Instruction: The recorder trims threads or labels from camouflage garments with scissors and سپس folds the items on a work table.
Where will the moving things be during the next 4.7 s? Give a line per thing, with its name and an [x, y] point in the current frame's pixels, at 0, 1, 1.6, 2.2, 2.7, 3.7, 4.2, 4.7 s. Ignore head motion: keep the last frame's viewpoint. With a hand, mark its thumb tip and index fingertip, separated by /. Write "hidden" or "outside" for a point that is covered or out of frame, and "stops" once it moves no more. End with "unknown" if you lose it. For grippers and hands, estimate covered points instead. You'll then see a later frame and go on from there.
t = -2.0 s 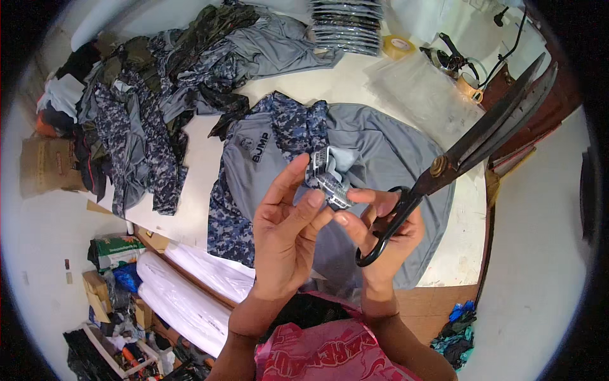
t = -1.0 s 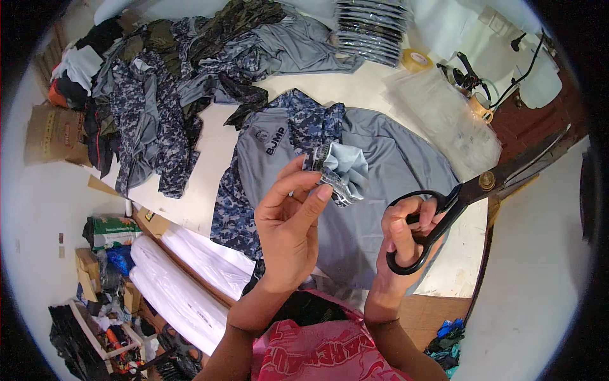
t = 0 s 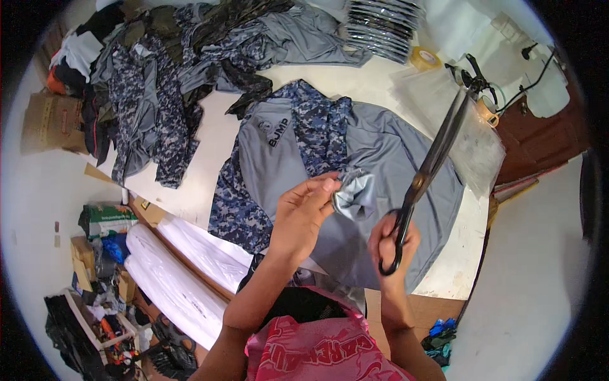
large black-handled tailor scissors: [420, 181] [343, 240] [345, 241] [361, 216] [383, 159] [386, 177] [390, 262] [394, 259]
gray BJMP shirt with blue camouflage sleeves: [347, 186] [341, 175] [340, 176] [329, 180] [352, 178] [340, 188] [303, 213] [291, 222]
left hand: [327, 187]/[334, 184] [302, 162]/[316, 157] [308, 166]/[321, 165] [286, 164]/[295, 162] [292, 196]/[299, 190] [312, 212]/[303, 182] [320, 196]/[298, 136] [312, 192]/[287, 131]
right hand: [372, 238]/[384, 232] [345, 301]/[341, 282] [342, 294]/[344, 289] [349, 258]/[351, 262] [341, 191]/[353, 204] [358, 230]/[370, 239] [407, 314]/[388, 292] [416, 315]/[392, 290]

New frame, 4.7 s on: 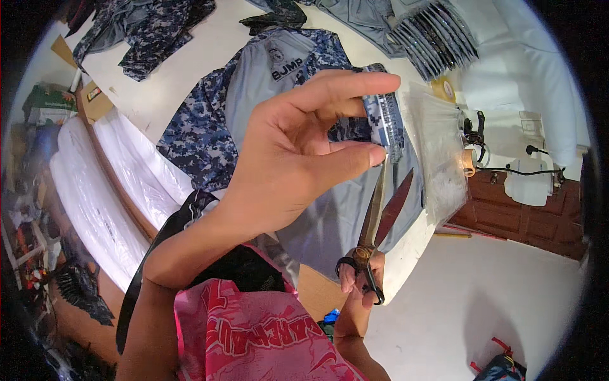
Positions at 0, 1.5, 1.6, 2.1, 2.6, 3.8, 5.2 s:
large black-handled tailor scissors: [364, 252] [373, 239] [356, 253] [351, 247] [374, 197] [392, 253] [401, 253]
gray BJMP shirt with blue camouflage sleeves: [324, 186] [324, 156] [324, 158] [324, 147] [360, 150] [343, 165] [301, 144]
left hand: [370, 163]/[383, 82] [348, 155]/[361, 84] [346, 152]/[355, 81] [357, 162]/[356, 77] [334, 164]/[341, 92] outside [243, 61]/[241, 43]
right hand: [376, 314]/[351, 281] [380, 298]/[353, 281] [378, 308]/[345, 286] [361, 303]/[350, 262] [382, 256]/[338, 243] [375, 271]/[383, 269] [194, 261]/[183, 246]

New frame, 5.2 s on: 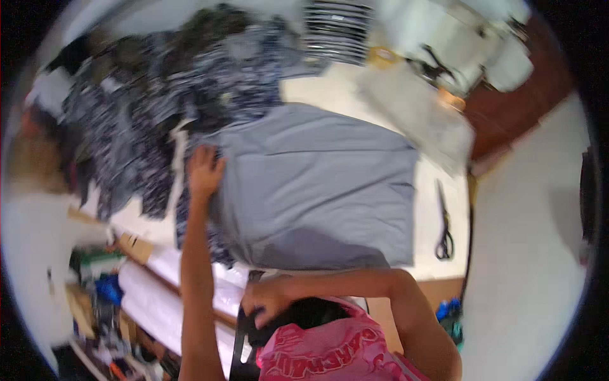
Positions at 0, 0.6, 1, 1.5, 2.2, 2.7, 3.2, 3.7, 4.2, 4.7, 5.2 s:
gray BJMP shirt with blue camouflage sleeves: [309, 190] [323, 193] [310, 192] [310, 204] [306, 209] [310, 203] [309, 192] [307, 192] [321, 184] [321, 169] [299, 166]
left hand: [223, 161]/[212, 148] [210, 160]/[202, 148] [247, 155]/[240, 143] [240, 166]/[221, 155] [242, 163]/[234, 152] [254, 137]/[236, 123] [248, 122]/[230, 110] unknown
right hand: [269, 324]/[257, 317] [356, 256]/[379, 228] [364, 157]/[377, 146] unknown

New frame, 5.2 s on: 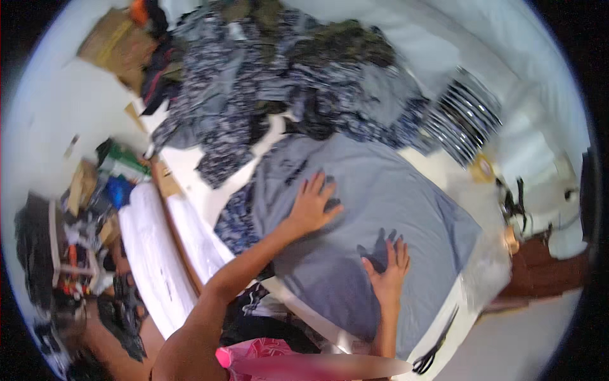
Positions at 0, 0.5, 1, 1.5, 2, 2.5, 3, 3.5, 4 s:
gray BJMP shirt with blue camouflage sleeves: [357, 229] [343, 228] [336, 231] [341, 226] [341, 225] [336, 237] [351, 242] [355, 248] [402, 233]
left hand: [337, 206]/[332, 181] [257, 187]/[247, 169] [222, 217]/[216, 221] [233, 214]/[228, 220] [236, 223]/[232, 230] [229, 229]/[221, 225] [268, 273]/[275, 255] [189, 180]/[198, 164] [92, 65]/[99, 41]
right hand: [365, 260]/[392, 240] [342, 239]/[363, 218] [350, 228]/[364, 215] [265, 190]/[270, 169] [267, 188]/[273, 168] [325, 307]/[330, 282] [392, 335]/[395, 320] [498, 287]/[499, 277] unknown

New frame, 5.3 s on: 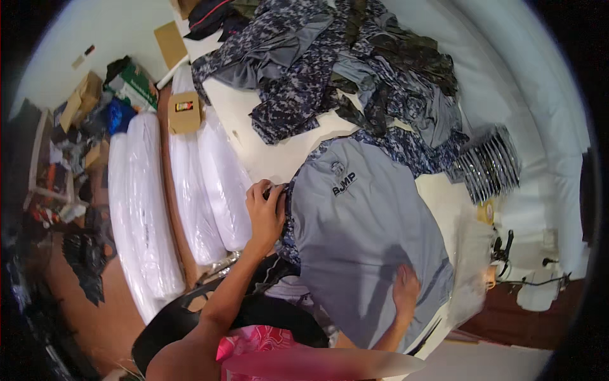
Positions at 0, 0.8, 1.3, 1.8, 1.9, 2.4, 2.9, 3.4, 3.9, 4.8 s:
gray BJMP shirt with blue camouflage sleeves: [366, 233] [347, 237] [353, 232] [367, 230] [359, 218] [356, 231] [369, 232] [380, 232] [375, 241] [393, 242]
left hand: [282, 197]/[281, 187] [282, 199]/[276, 190] [299, 178]/[298, 168] [343, 154]/[341, 149] [318, 147]/[316, 142] [362, 170]/[367, 153] [360, 167]/[354, 141] [364, 167]/[351, 134] [374, 153]/[369, 129] [373, 139]/[367, 117]
right hand: [399, 270]/[402, 265] [330, 182]/[333, 174] [329, 155]/[325, 143] [392, 141]/[393, 134] [365, 125]/[365, 112] [425, 165]/[428, 161] [457, 245]/[461, 241] [504, 146]/[509, 142] [430, 262]/[444, 264] [437, 282]/[440, 286]

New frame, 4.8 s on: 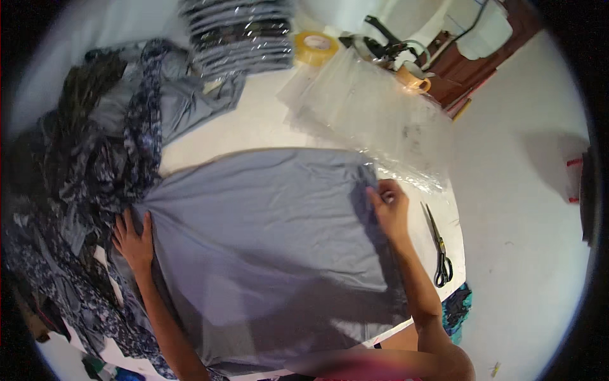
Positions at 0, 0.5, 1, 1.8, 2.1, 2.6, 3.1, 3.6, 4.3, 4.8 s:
gray BJMP shirt with blue camouflage sleeves: [271, 257] [245, 279] [251, 270] [280, 242] [287, 240] [290, 256] [258, 268] [241, 276] [240, 263] [244, 253]
left hand: [145, 218]/[123, 211] [145, 213]/[124, 207] [143, 214]/[126, 211] [189, 192]/[170, 168] [219, 193]/[198, 169] [257, 255]/[233, 226] [264, 328]/[238, 309] [238, 336]/[207, 329] [169, 290]/[147, 286] [157, 284]/[138, 284]
right hand: [367, 193]/[375, 189] [313, 257]/[322, 240] [306, 220]/[322, 211] [374, 117]/[371, 108] [310, 239]/[309, 210] [329, 289]/[344, 253] [351, 232]/[361, 212] [307, 277]/[314, 248] [255, 291]/[255, 257] unknown

